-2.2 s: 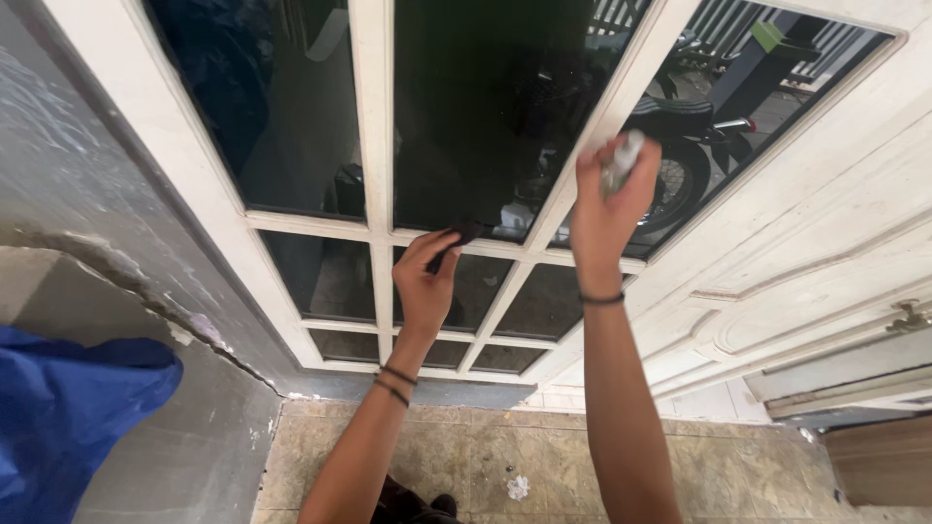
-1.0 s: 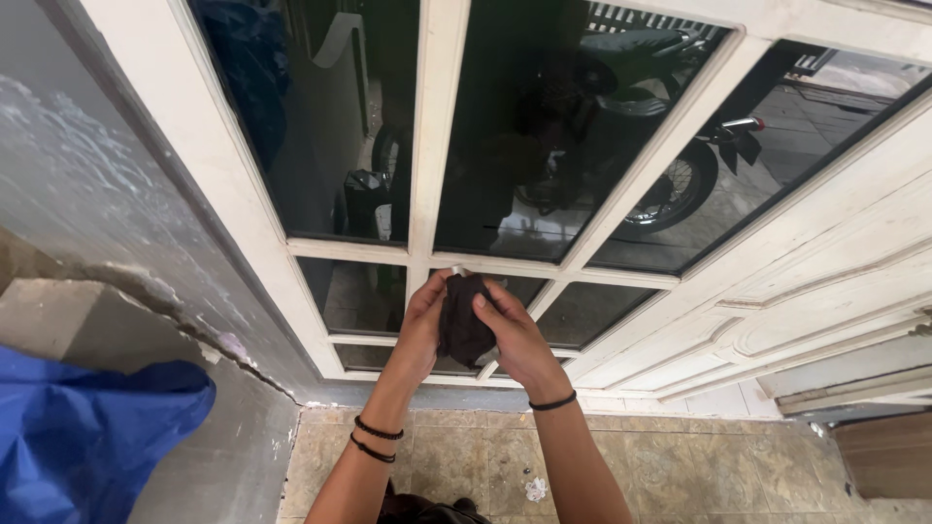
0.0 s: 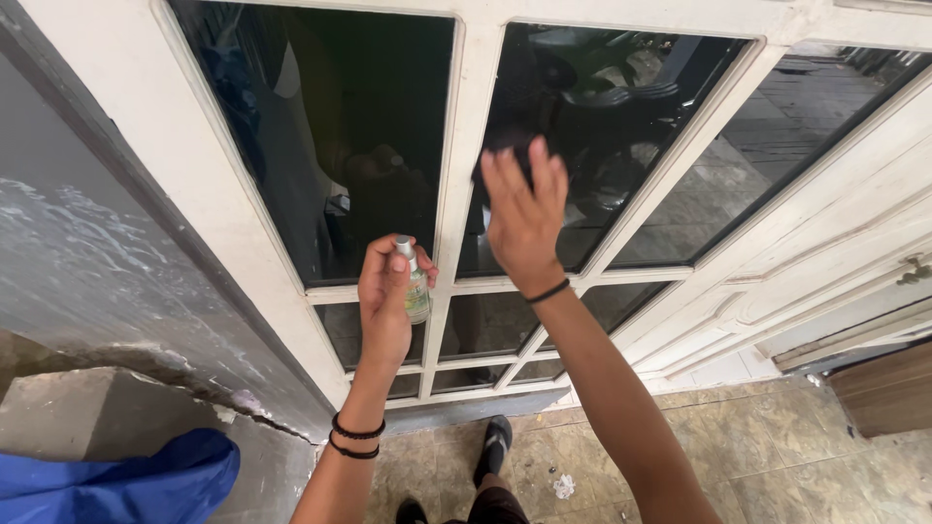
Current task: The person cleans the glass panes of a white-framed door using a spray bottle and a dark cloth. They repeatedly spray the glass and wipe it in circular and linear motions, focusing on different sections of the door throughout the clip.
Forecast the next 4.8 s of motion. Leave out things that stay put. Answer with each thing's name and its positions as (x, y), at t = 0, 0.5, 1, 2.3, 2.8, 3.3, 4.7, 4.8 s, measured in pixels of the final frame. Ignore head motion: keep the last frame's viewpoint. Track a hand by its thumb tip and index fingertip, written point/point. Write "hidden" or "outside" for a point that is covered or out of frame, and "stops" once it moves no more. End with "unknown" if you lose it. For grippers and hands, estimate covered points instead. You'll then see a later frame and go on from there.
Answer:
small clear spray bottle: (414, 282) (425, 272) (461, 225) (424, 223) (435, 228) (454, 218) (466, 225) (461, 225)
dark cloth: (510, 151) (590, 181) (597, 112) (520, 65) (540, 77) (642, 67) (573, 68) (546, 104)
left hand: (401, 260)/(414, 247) (419, 248)/(428, 237) (458, 200)/(464, 183) (417, 196)/(428, 184) (426, 201)/(436, 191) (447, 193)/(456, 180) (450, 196)/(467, 186) (445, 196)/(463, 186)
right hand: (506, 186)/(486, 157) (571, 191)/(569, 189) (556, 142)/(546, 115) (496, 105)/(508, 71) (526, 121)/(528, 86) (611, 103)/(630, 66) (535, 131)/(534, 86) (526, 155)/(506, 122)

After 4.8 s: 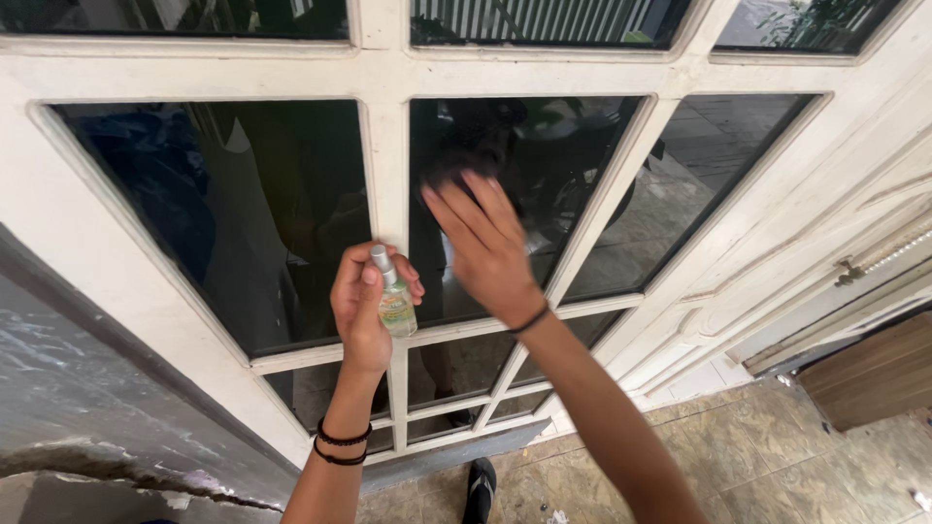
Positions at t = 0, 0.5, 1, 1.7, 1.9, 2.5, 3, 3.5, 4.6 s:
dark cloth: (466, 167) (462, 170) (510, 178) (445, 208) (567, 155) (578, 133) (575, 149) (527, 161) (430, 211)
right hand: (455, 216)/(426, 190) (459, 215)/(428, 183) (484, 178)/(501, 157) (457, 225)/(449, 217) (560, 161)/(571, 156) (565, 170)/(562, 155) (547, 187)/(564, 168) (526, 205)/(516, 183) (441, 253)/(417, 232)

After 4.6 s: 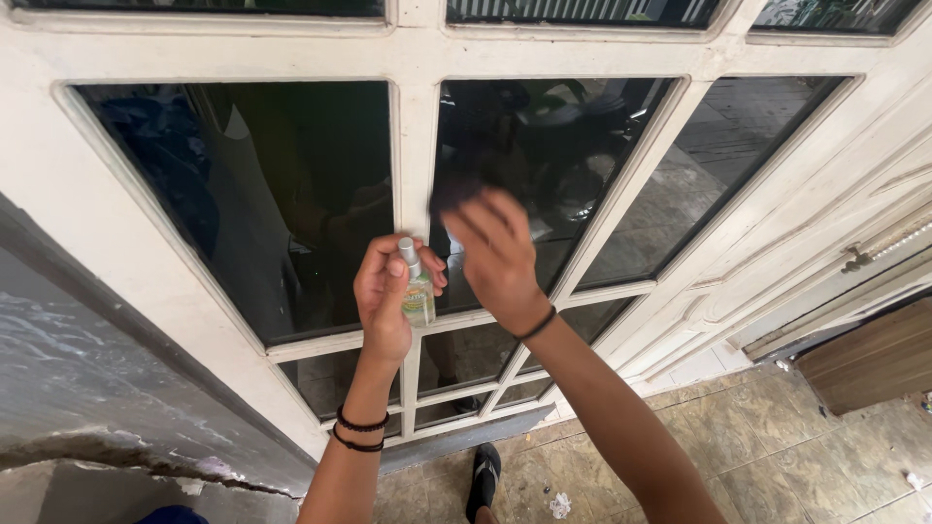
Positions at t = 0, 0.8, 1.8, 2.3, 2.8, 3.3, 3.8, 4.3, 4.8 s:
dark cloth: (460, 194) (488, 174) (454, 292) (465, 261) (488, 164) (506, 146) (472, 222) (454, 282) (492, 220)
left hand: (399, 262)/(420, 246) (395, 267)/(418, 251) (390, 271)/(414, 257) (390, 270)/(413, 259) (390, 271)/(414, 259) (391, 271)/(414, 259) (393, 274)/(414, 261) (393, 278)/(414, 265) (398, 279)/(420, 266)
right hand: (470, 236)/(448, 215) (498, 211)/(480, 189) (462, 315)/(444, 302) (466, 291)/(455, 281) (504, 204)/(488, 190) (509, 178)/(500, 165) (479, 245)/(459, 234) (468, 304)/(450, 295) (496, 252)/(483, 240)

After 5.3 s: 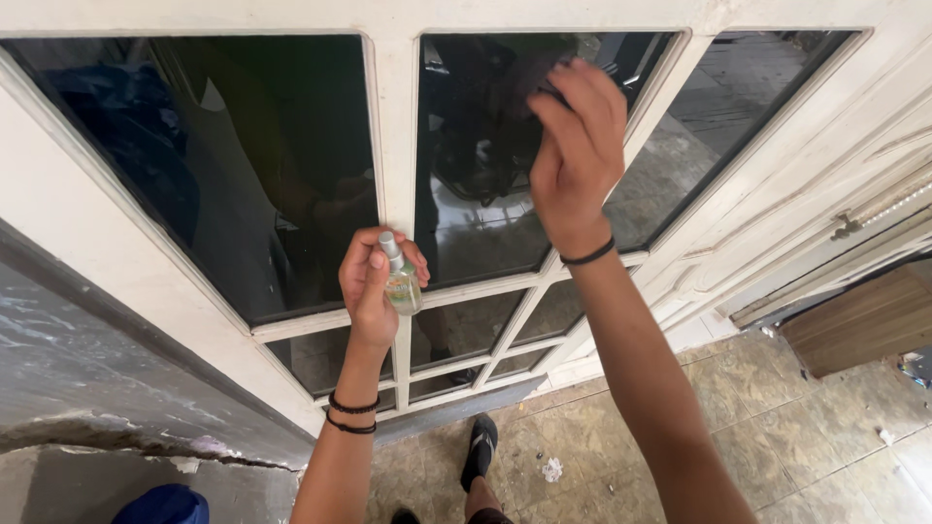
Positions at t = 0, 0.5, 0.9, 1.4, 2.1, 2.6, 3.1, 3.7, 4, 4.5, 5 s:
small clear spray bottle: (400, 277) (401, 275) (401, 276) (403, 273) (404, 276) (405, 275) (406, 274) (410, 276) (412, 279) (415, 279) (428, 269)
dark cloth: (543, 84) (483, 253) (505, 175) (552, 100) (579, 87) (512, 240) (554, 177) (637, 73) (543, 246) (596, 165) (605, 119)
left hand: (378, 255)/(401, 244) (381, 254)/(404, 241) (380, 256)/(401, 241) (384, 252)/(404, 241) (385, 254)/(405, 243) (387, 256)/(405, 240) (386, 253)/(405, 240) (391, 255)/(407, 242) (391, 257)/(408, 246) (392, 260)/(408, 247) (414, 250)/(425, 238)
right hand: (552, 136)/(540, 124) (490, 279)/(470, 267) (509, 205)/(497, 193) (557, 147)/(545, 134) (586, 128)/(570, 117) (520, 269)/(506, 256) (570, 203)/(556, 192) (642, 101)/(632, 84) (551, 253)/(545, 250) (589, 176)/(600, 161) (590, 133)/(612, 120)

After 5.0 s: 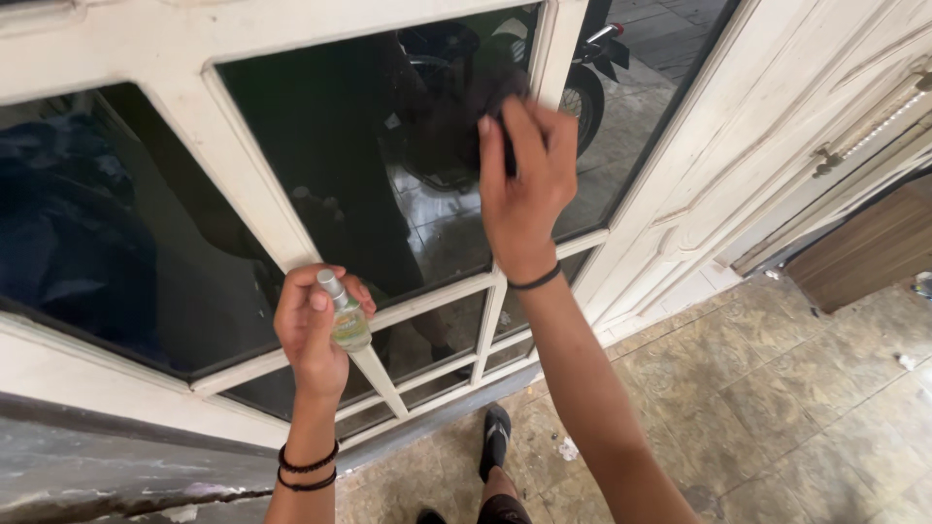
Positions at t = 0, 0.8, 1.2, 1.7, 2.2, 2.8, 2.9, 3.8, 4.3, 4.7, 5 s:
small clear spray bottle: (345, 311) (349, 305) (347, 309) (345, 311) (344, 307) (346, 309) (346, 311) (303, 360) (308, 381) (316, 385) (323, 380)
dark cloth: (499, 119) (495, 220) (514, 150) (482, 271) (463, 279) (475, 278) (474, 264) (438, 289) (374, 322) (421, 297) (386, 254)
left hand: (322, 296)/(339, 277) (323, 290)/(344, 272) (322, 295)/(343, 277) (316, 300)/(339, 280) (315, 295)/(338, 278) (318, 296)/(342, 278) (319, 297)/(345, 277) (265, 348)/(292, 328) (268, 371)/(293, 348) (284, 371)/(305, 352) (293, 364)/(312, 347)
right hand: (489, 137)/(505, 121) (494, 217)/(506, 216) (511, 142)/(528, 133) (481, 266)/(490, 265) (463, 280)/(462, 281) (476, 285)/(476, 281) (475, 269)/(478, 265) (449, 305)/(448, 303) (387, 332)/(384, 327) (421, 304)/(425, 282) (374, 264)/(376, 245)

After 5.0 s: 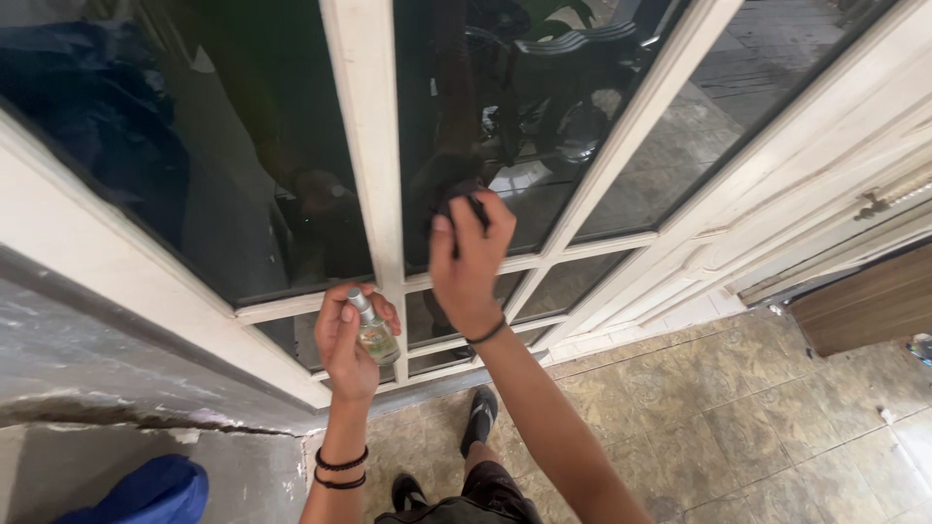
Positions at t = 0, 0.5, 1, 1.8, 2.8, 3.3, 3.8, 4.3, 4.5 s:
small clear spray bottle: (374, 327) (365, 343) (378, 357) (390, 354) (400, 351) (404, 365) (415, 371) (412, 369) (443, 375)
dark cloth: (460, 214) (429, 273) (504, 257) (426, 309) (462, 361) (463, 344) (464, 346) (490, 362) (484, 358)
left hand: (349, 307)/(367, 293) (344, 323)/(362, 309) (358, 334)/(377, 320) (373, 326)/(383, 308) (434, 369)/(427, 355) (444, 379)/(437, 342) (456, 388)/(439, 357) (457, 358)/(442, 355) (489, 379)/(463, 342)
right hand: (444, 222)/(453, 203) (440, 302)/(418, 285) (501, 271)/(501, 260) (430, 293)/(433, 276) (500, 316)/(498, 327) (510, 306)/(519, 294) (503, 315)/(490, 315) (501, 322)/(497, 318) (492, 332)/(494, 322)

